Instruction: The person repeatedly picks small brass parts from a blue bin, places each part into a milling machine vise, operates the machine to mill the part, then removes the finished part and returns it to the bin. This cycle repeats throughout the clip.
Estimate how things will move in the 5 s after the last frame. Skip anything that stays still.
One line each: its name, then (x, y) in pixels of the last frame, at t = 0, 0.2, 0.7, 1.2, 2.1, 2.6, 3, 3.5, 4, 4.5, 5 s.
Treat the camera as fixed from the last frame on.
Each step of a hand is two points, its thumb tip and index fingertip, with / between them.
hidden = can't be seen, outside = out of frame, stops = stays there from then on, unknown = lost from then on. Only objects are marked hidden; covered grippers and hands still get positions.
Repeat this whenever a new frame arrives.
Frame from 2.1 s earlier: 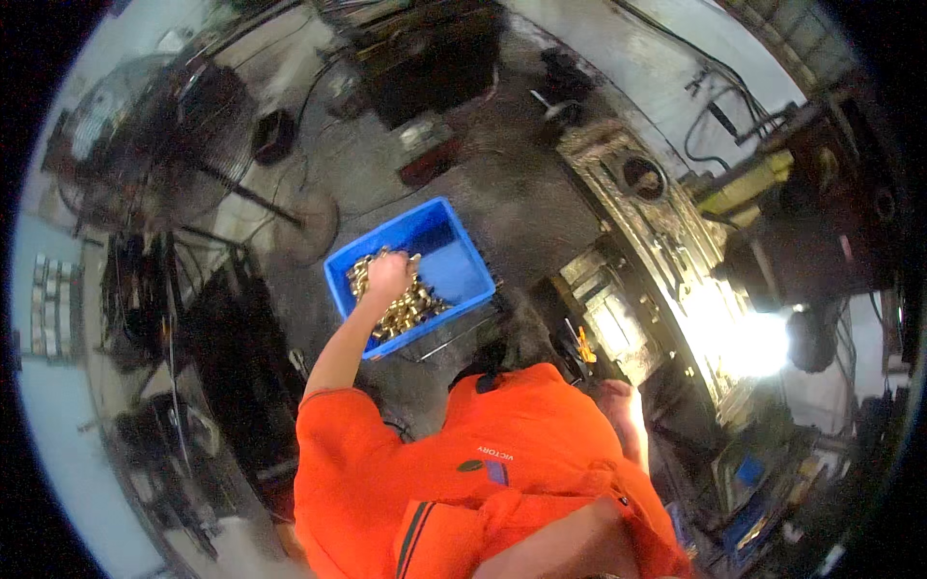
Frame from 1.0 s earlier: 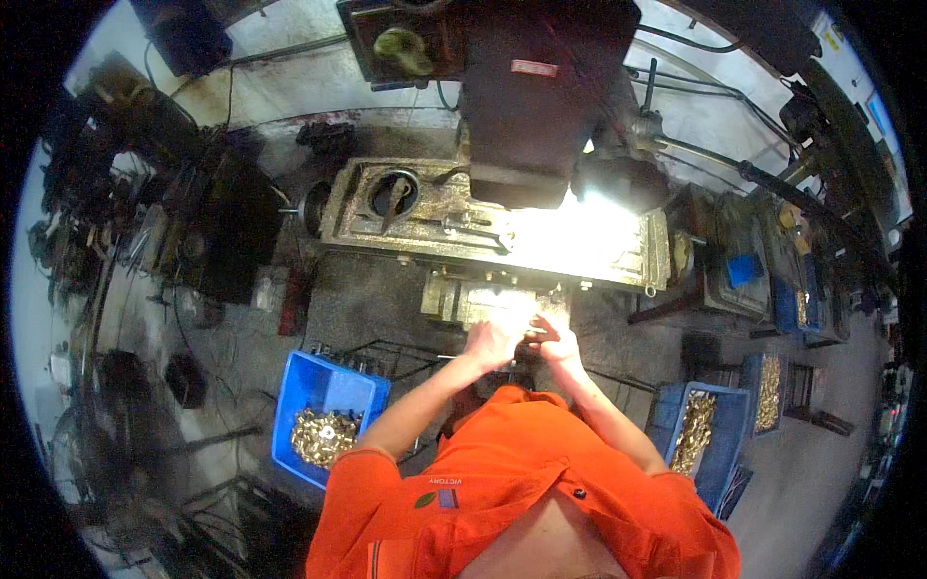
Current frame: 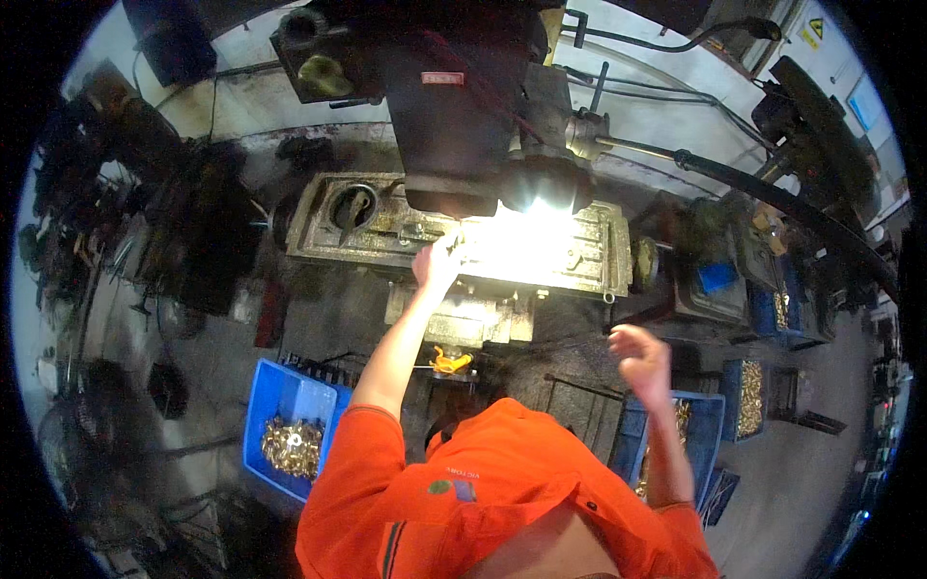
long black feed lever: (731, 177) (731, 177) (685, 261) (642, 301) (587, 291) (581, 286) stops
left hand: (468, 246)/(456, 245) (461, 253)/(443, 262) (476, 251)/(458, 255) (472, 250)/(459, 239) (463, 252)/(444, 263) stops
right hand: (628, 362)/(616, 333) (738, 341)/(749, 281) (716, 493)/(744, 410) (617, 436)/(619, 409) (583, 416)/(585, 415) (576, 407)/(580, 406) (576, 405)/(580, 406) (572, 399)/(575, 401) (571, 394)/(577, 396) stops

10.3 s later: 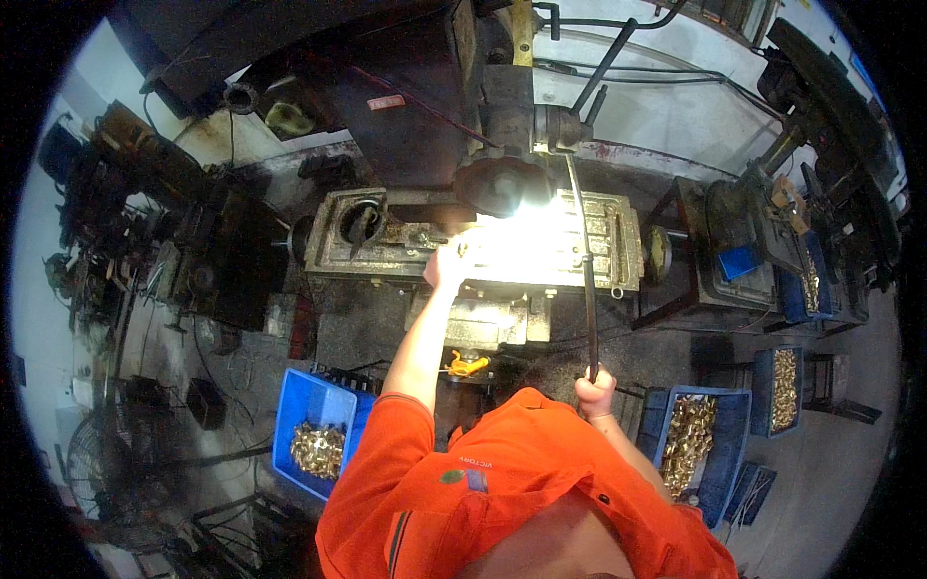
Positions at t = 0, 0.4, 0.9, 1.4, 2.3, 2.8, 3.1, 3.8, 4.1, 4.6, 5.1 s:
small brass part: (463, 249) (462, 249) (462, 250) (462, 250) (463, 249) (461, 248) (462, 250) (467, 250) (472, 247) (554, 337) (593, 379)
long black feed lever: (589, 268) (588, 267) (587, 267) (587, 267) (588, 267) (586, 263) (587, 267) (754, 152) stops
left hand: (475, 249)/(459, 254) (475, 249)/(459, 250) (475, 249)/(456, 260) (474, 247)/(457, 256) (478, 248)/(456, 258) (475, 248)/(455, 258) (475, 249)/(455, 258) (477, 247)/(466, 255) (478, 244)/(472, 242) (556, 337)/(547, 332) (571, 379)/(573, 367)
right hand: (587, 378)/(589, 381) (585, 376)/(590, 381) (586, 374)/(590, 380) (586, 374)/(588, 378) (584, 372)/(590, 378) (582, 361)/(585, 365) (586, 382)/(593, 387) (673, 444)/(662, 436) (665, 436)/(658, 430) (600, 389)/(594, 379) (594, 399)/(589, 381)

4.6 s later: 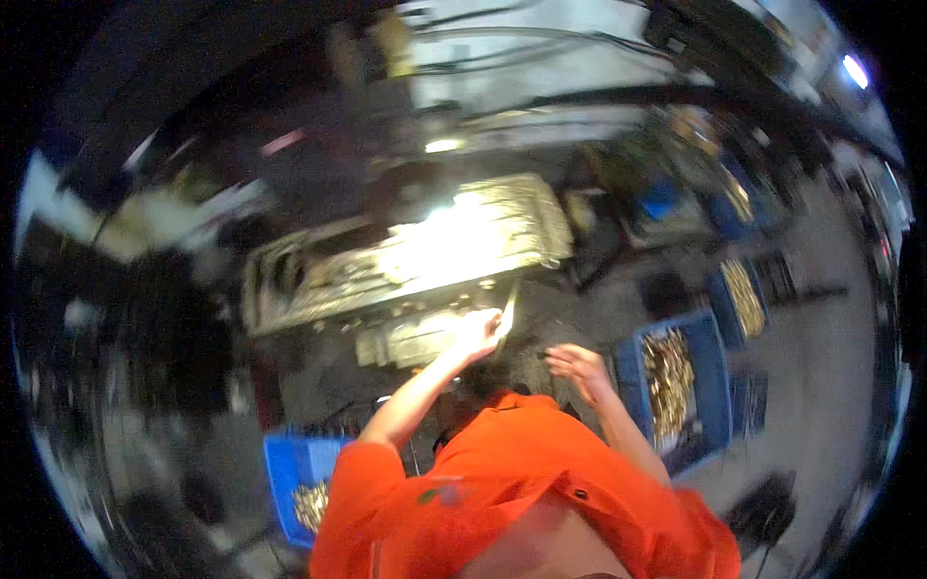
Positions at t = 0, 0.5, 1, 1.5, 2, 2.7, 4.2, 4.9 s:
small brass part: (503, 324) (554, 350) (663, 376) hidden hidden hidden hidden hidden
orange air blow gun: (429, 379) (430, 379) (430, 378) (431, 380) (471, 381) (447, 298) (425, 375) (427, 378)
left hand: (505, 323)/(494, 321) (533, 358)/(531, 345) (409, 380)/(413, 374) (421, 394)/(420, 383) (461, 391)/(462, 380) (413, 367)/(417, 361) (416, 387)/(413, 383) (324, 467)/(317, 461)
right hand: (565, 357)/(555, 349) (563, 368)/(551, 354) (661, 383)/(660, 382) (655, 356)/(657, 351) (490, 391)/(476, 378) (462, 311)/(473, 306) (509, 374)/(497, 361) (496, 376)/(486, 372)

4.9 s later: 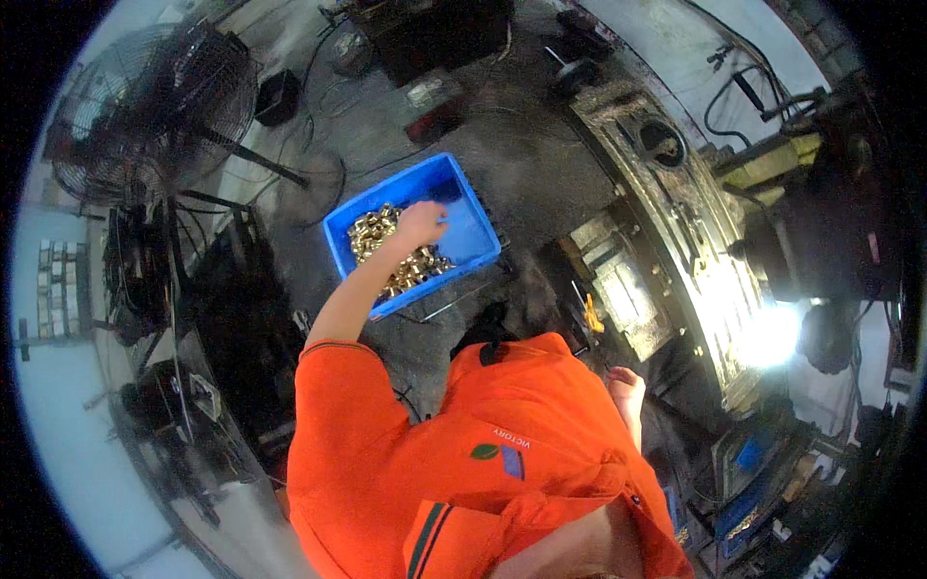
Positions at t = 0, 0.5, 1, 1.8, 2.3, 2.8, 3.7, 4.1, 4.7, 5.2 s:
small brass part: hidden hidden hidden (499, 209) (645, 303) (663, 345) (707, 263) stops
small wooden-handled oil brush: (658, 151) (658, 151) (658, 151) (658, 151) (658, 151) (658, 151) (658, 151) (658, 151) (654, 147) (694, 234)
left hand: (449, 230)/(450, 218) (441, 261)/(443, 256) (437, 257)/(438, 253) (493, 210)/(490, 205) (619, 303)/(631, 294) (648, 343)/(650, 332) (698, 269)/(694, 256) (702, 268)/(697, 256) (638, 164)/(638, 141) (677, 227)/(676, 221)
right hand: (614, 383)/(611, 370) (606, 373)/(605, 359) (597, 391)/(598, 381) (609, 354)/(606, 343) (642, 324)/(643, 292) (648, 356)/(657, 326) (620, 445)/(626, 433) (624, 440)/(630, 428) (621, 442)/(628, 433) (617, 443)/(623, 435)

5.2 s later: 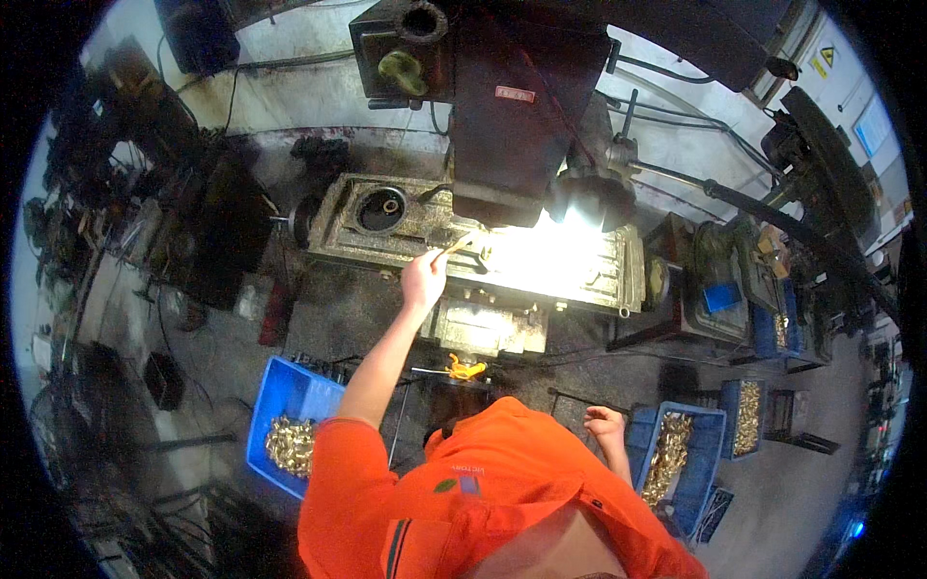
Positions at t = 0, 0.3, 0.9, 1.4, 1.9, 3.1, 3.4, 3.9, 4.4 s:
long black feed lever: (759, 210) (759, 210) (759, 210) (759, 210) (759, 210) (639, 313) (636, 312) (623, 310) (614, 306)
small wooden-handled oil brush: (458, 245) (469, 243) (463, 247) (382, 217) stops
left hand: (442, 254)/(440, 250) (459, 252)/(459, 247) (448, 253)/(448, 248) (380, 231)/(371, 219) (421, 268)/(411, 263) (500, 255)/(479, 258) (493, 255)/(471, 265) (486, 254)/(468, 260) (487, 255)/(471, 257)
right hand: (588, 423)/(589, 411) (588, 428)/(589, 416) (584, 429)/(584, 417) (581, 423)/(580, 411) (665, 395)/(667, 362) (624, 439)/(623, 421) (618, 442)/(620, 435) (602, 432)/(608, 431) (594, 423)/(600, 423)

